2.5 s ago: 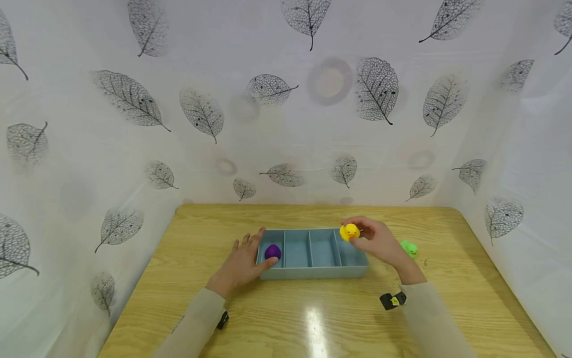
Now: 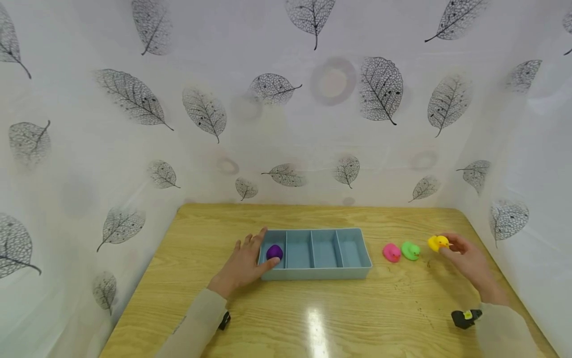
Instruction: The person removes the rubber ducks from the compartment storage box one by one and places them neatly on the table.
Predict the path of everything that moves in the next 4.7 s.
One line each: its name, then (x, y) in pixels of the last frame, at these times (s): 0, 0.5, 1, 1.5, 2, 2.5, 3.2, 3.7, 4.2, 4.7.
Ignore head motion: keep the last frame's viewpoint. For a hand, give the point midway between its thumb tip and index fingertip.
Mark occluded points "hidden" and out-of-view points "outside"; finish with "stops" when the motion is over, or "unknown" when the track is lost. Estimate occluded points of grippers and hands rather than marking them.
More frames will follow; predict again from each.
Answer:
yellow rubber duck: (438, 243) (437, 246) (430, 249) stops
right hand: (440, 243) (438, 246) (430, 249) (431, 250) (431, 249) (433, 248) (445, 234) (386, 221) (330, 233) (296, 243)

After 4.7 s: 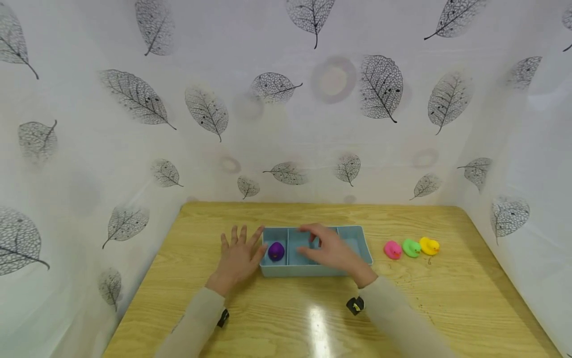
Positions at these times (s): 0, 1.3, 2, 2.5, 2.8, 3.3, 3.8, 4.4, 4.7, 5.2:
purple rubber duck: (276, 252) (276, 252) (276, 250) (276, 249) (276, 249) (276, 247) (278, 243) (293, 237) (305, 233) (328, 226)
right hand: (297, 240) (273, 248) (272, 249) (272, 250) (272, 251) (271, 249) (274, 245) (290, 237) (301, 233) (325, 226)

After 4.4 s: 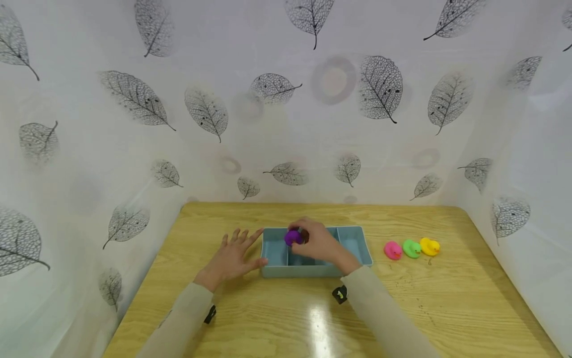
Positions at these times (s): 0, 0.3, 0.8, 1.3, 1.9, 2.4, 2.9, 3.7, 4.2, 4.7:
purple rubber duck: (293, 238) (305, 234) (328, 226) (352, 224) (385, 224) (407, 226) (428, 228) (450, 237) (451, 242) (448, 244)
right hand: (289, 238) (301, 234) (324, 226) (349, 224) (382, 223) (404, 224) (425, 226) (450, 235) (451, 239) (448, 242)

